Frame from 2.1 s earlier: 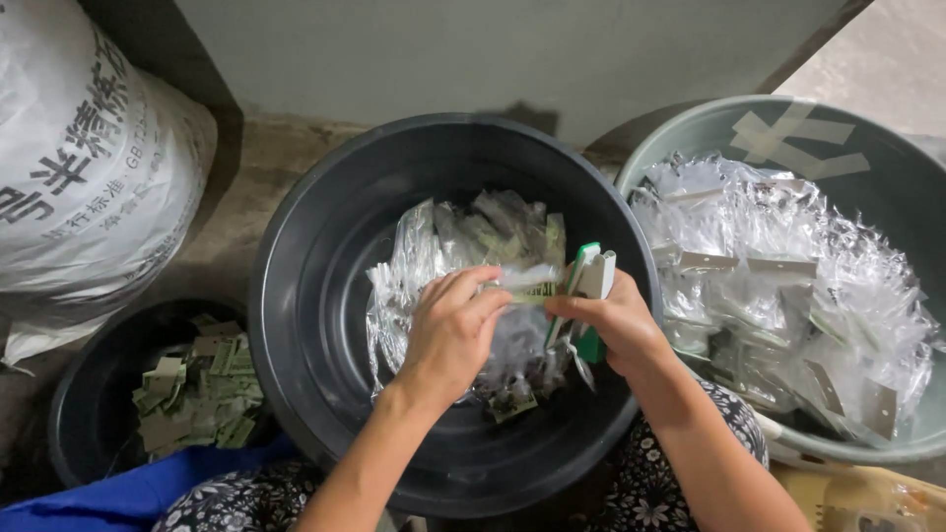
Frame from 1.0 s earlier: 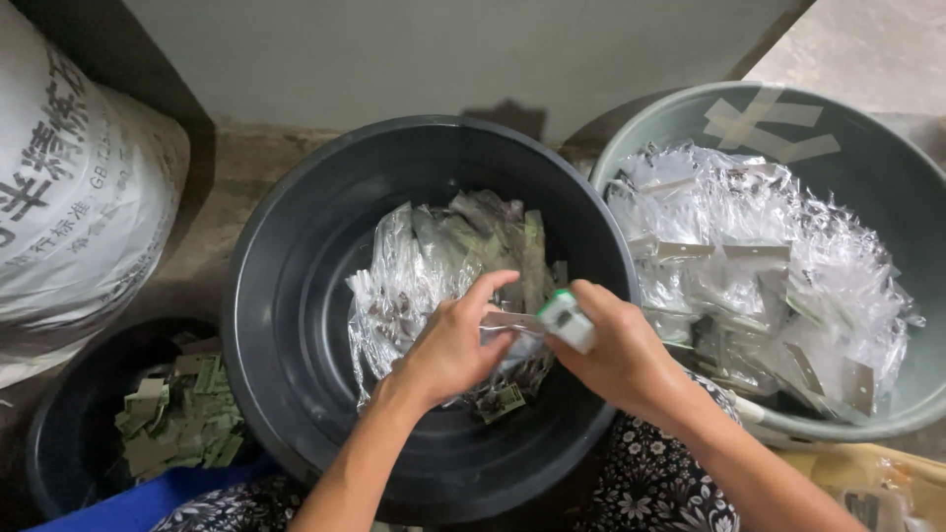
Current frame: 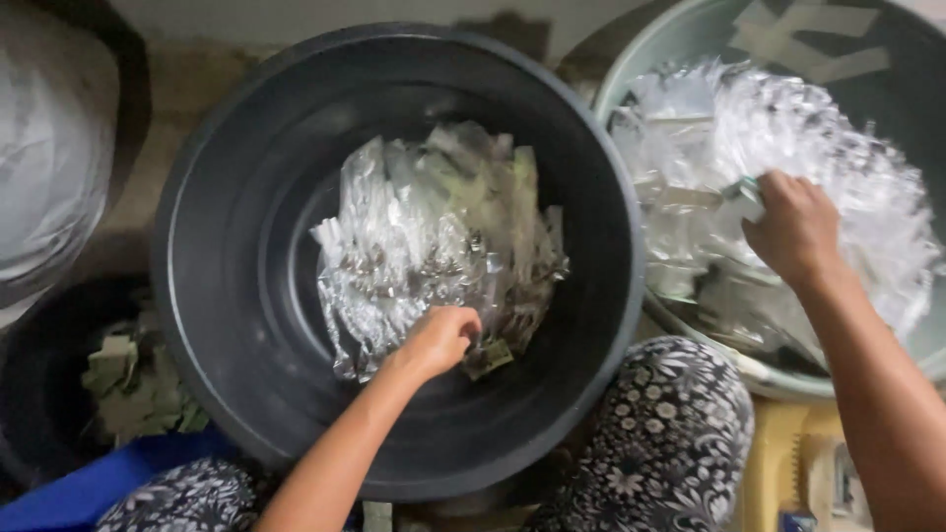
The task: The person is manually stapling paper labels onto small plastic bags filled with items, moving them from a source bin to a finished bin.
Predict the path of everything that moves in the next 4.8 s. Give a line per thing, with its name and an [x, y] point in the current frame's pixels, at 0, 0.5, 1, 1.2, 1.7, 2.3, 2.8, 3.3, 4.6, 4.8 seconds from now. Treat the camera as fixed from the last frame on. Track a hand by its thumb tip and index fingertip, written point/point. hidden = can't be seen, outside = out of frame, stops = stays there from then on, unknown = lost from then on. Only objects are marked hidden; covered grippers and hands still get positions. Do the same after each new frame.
green and white stapler: [746, 192] [718, 204] [488, 289] [461, 303] [542, 245] [502, 213] [484, 252] [491, 283] [519, 195] [491, 217]
clear bag bundle on header card: [683, 219] [723, 158] stops
green paper header label: [489, 356] [474, 356] [459, 355] [440, 349] [472, 267] [411, 219] [311, 274] [296, 317] [392, 260] [402, 236]
small filled clear plastic bag: hidden hidden hidden hidden [345, 200] [314, 108] [361, 262] [332, 327] [406, 316] [397, 286]
left hand: [460, 341]/[475, 335] [478, 353]/[479, 347] [457, 342]/[474, 336] [449, 333]/[456, 318] [337, 200]/[326, 205] [338, 175]/[310, 176] [283, 325]/[198, 203] [326, 339]/[300, 250] [421, 276]/[398, 258] [399, 249]/[389, 215]
right hand: [758, 209]/[769, 193] [688, 216]/[710, 194] [494, 320]/[500, 288] [456, 348]/[464, 305] [512, 279]/[514, 243] [467, 233]/[487, 204] [420, 294]/[437, 243] [420, 320]/[447, 274] [461, 224]/[469, 196] [447, 250]/[465, 213]

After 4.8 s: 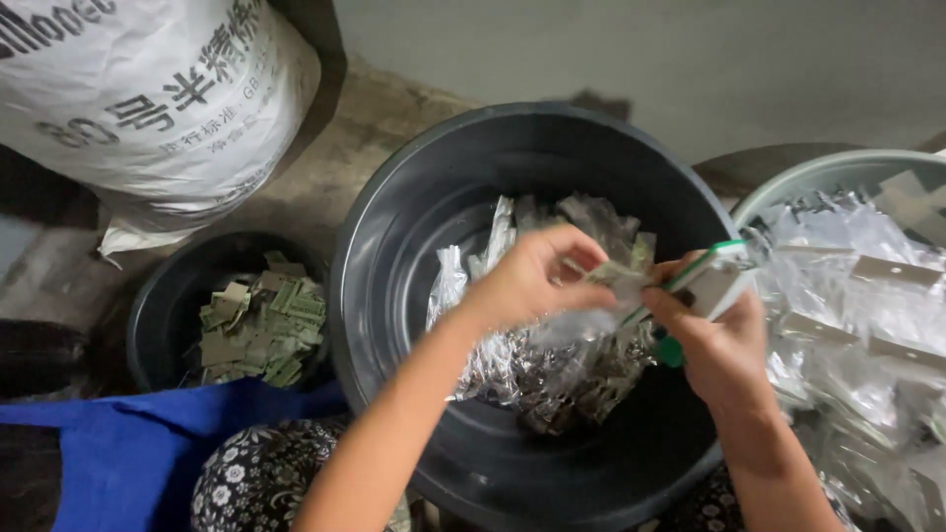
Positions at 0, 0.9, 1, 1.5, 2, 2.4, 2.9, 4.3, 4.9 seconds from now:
green and white stapler: [699, 287] [705, 300] [680, 307] [712, 294] [749, 316] [685, 264] [719, 289] [693, 319] [738, 347]
green paper header label: [613, 278] [630, 288] [603, 298] [610, 283] [624, 298] [614, 325] [616, 274] [621, 289] [629, 328]
small filled clear plastic bag: [584, 318] [616, 319] [599, 325] hidden hidden hidden hidden hidden hidden
small filled clear plastic bag: hidden [540, 207] [546, 191] [567, 312] [591, 379] [617, 365] [596, 317] hidden hidden
small filled clear plastic bag: hidden hidden hidden hidden hidden hidden hidden [603, 261] [626, 358]
left hand: [599, 288]/[593, 256] [538, 239]/[515, 234] [555, 230]/[526, 219] [598, 330]/[539, 269] [621, 335]/[641, 311] [629, 339]/[624, 326] [588, 293]/[587, 270] [584, 269]/[589, 233] [656, 352]/[681, 294]
right hand: [645, 301]/[673, 276] [646, 308]/[676, 291] [632, 314]/[666, 296] [630, 302]/[670, 288] [651, 325]/[698, 309] [654, 241]/[653, 270] [665, 302]/[686, 279] [630, 315]/[664, 303] [659, 358]/[693, 325]

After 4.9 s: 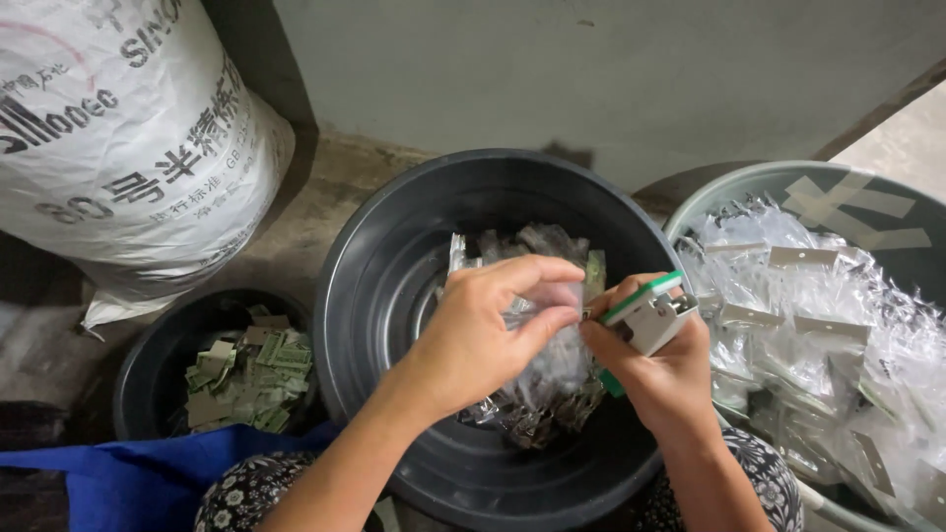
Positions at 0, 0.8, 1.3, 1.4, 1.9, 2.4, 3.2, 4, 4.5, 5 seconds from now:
green and white stapler: [646, 316] [637, 324] [629, 324] [627, 321] [614, 272] [616, 266] [624, 267] [636, 307] [618, 320] [615, 309]
green paper header label: [554, 307] [561, 333] [529, 325] [529, 327] [548, 330] [549, 311] [557, 309] [560, 296] [564, 295] [559, 307]
small filled clear plastic bag: [554, 332] [549, 375] [544, 379] [545, 382] hidden hidden hidden hidden hidden hidden
left hand: [566, 317]/[576, 269] [547, 346]/[570, 334] [550, 343]/[526, 306] [549, 343]/[527, 324] [575, 341]/[561, 324] [539, 329]/[530, 326] [552, 322]/[542, 321] [548, 315]/[524, 302] [590, 339]/[536, 266] [537, 333]/[537, 308]
right hand: [589, 335]/[611, 303] [594, 347]/[609, 317] [583, 343]/[598, 317] [585, 343]/[598, 314] [585, 249]/[592, 283] [605, 233]/[600, 268] [627, 233]/[611, 265] [590, 327]/[605, 307] [583, 326]/[604, 308] [605, 324]/[623, 305]

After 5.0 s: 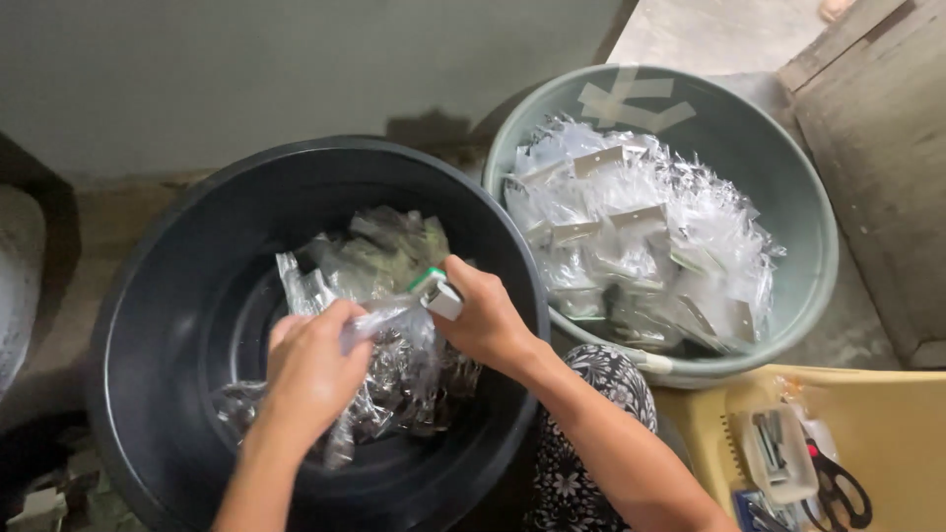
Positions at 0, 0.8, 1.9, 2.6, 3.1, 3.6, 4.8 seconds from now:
green and white stapler: [438, 293] [444, 310] hidden hidden [502, 296] [478, 302] [446, 335]
green paper header label: [384, 313] [404, 339] hidden hidden hidden hidden hidden
handful of green paper labels: hidden hidden hidden [159, 468] [64, 505] [6, 359] [393, 442]
left hand: [374, 347]/[366, 322] [437, 368]/[423, 287] outside [163, 467]/[135, 464] [45, 513]/[41, 518] outside [353, 428]/[356, 421]
right hand: [434, 311]/[442, 287] [437, 350]/[440, 315] unknown

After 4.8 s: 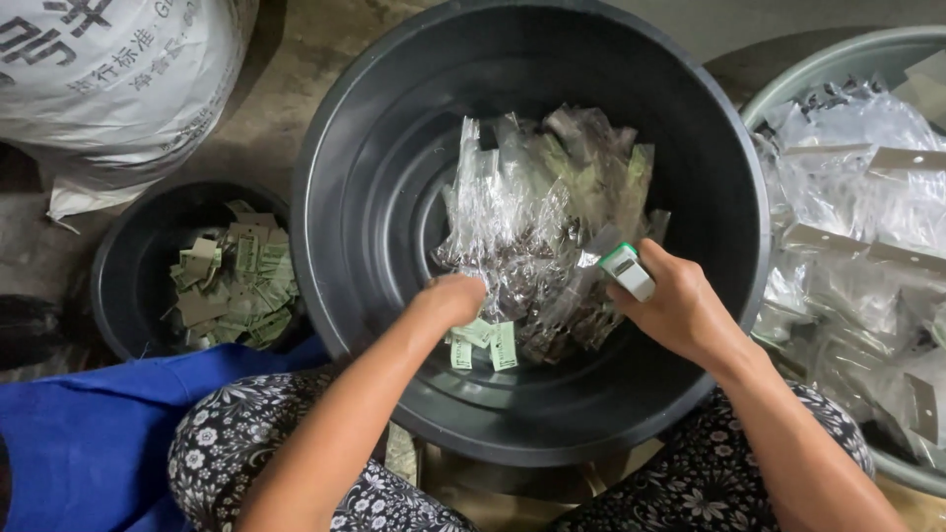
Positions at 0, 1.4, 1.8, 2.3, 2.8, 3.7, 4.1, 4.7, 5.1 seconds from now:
green and white stapler: [627, 272] [757, 192] [718, 183] [729, 167] [728, 214] [714, 163] [747, 172] [656, 174] [657, 138]
green paper header label: hidden [678, 182] [626, 184] [602, 168] [596, 189] [577, 171] [666, 163] [577, 171] [544, 141]
small filled clear plastic bag: [467, 170] [463, 165] [494, 110] [588, 184] [575, 242] [556, 240] [619, 182] [585, 207] hidden
small filled clear plastic bag: hidden hidden hidden hidden hidden hidden [443, 212] [489, 76] [499, 137]
left hand: [467, 313]/[470, 309] [453, 184]/[453, 190] [483, 121]/[478, 137] [581, 237]/[531, 205] [616, 264]/[633, 196] [571, 201]/[561, 174] [458, 217]/[444, 220] [489, 118]/[463, 122] [541, 206]/[501, 190]
right hand: [611, 295]/[639, 277] [708, 198]/[727, 182] [650, 197]/[683, 179] [614, 193]/[667, 180] [631, 226]/[682, 207] [639, 166]/[662, 153] [696, 174]/[716, 153] [606, 189]/[646, 163] [584, 148]/[632, 131]

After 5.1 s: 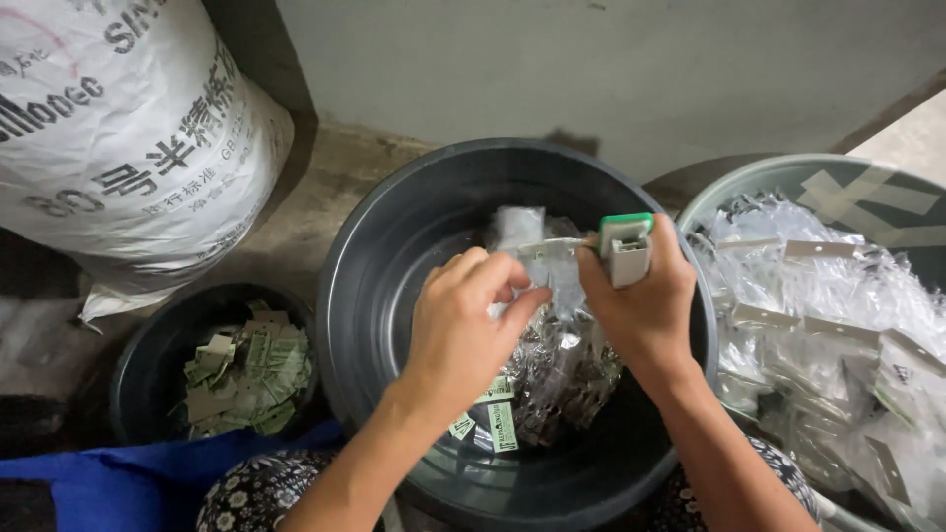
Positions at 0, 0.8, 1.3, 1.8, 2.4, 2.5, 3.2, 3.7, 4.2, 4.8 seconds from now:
green and white stapler: [627, 248] [626, 271] [642, 280] [605, 254] [708, 268] [739, 271] [682, 277] [634, 267] [660, 290] [656, 296]
green paper header label: [550, 251] [543, 277] [548, 281] [558, 312] [646, 252] [671, 250] [603, 276] [550, 264] [551, 287] [563, 293]
small filled clear plastic bag: [517, 248] [528, 292] [539, 332] [567, 357] [584, 269] [621, 264] [581, 292] hidden hidden hidden
small filled clear plastic bag: hidden hidden hidden hidden hidden [482, 262] [474, 245] [565, 261] [563, 313] [564, 348]
left hand: [552, 296]/[524, 287] [545, 290]/[531, 246] [541, 295]/[552, 290] [576, 326]/[566, 316] [551, 236]/[556, 221] [483, 249]/[486, 244] [476, 255]/[463, 234] [557, 315]/[538, 276] [585, 297]/[580, 272] [590, 320]/[595, 299]
right hand: [576, 254]/[609, 243] [569, 294]/[597, 275] [571, 298]/[600, 283] [583, 227]/[585, 263] [664, 280]/[682, 254] [699, 277]/[723, 260] [628, 290]/[649, 272] [577, 282]/[604, 264] [581, 306]/[622, 293] [588, 310]/[627, 297]

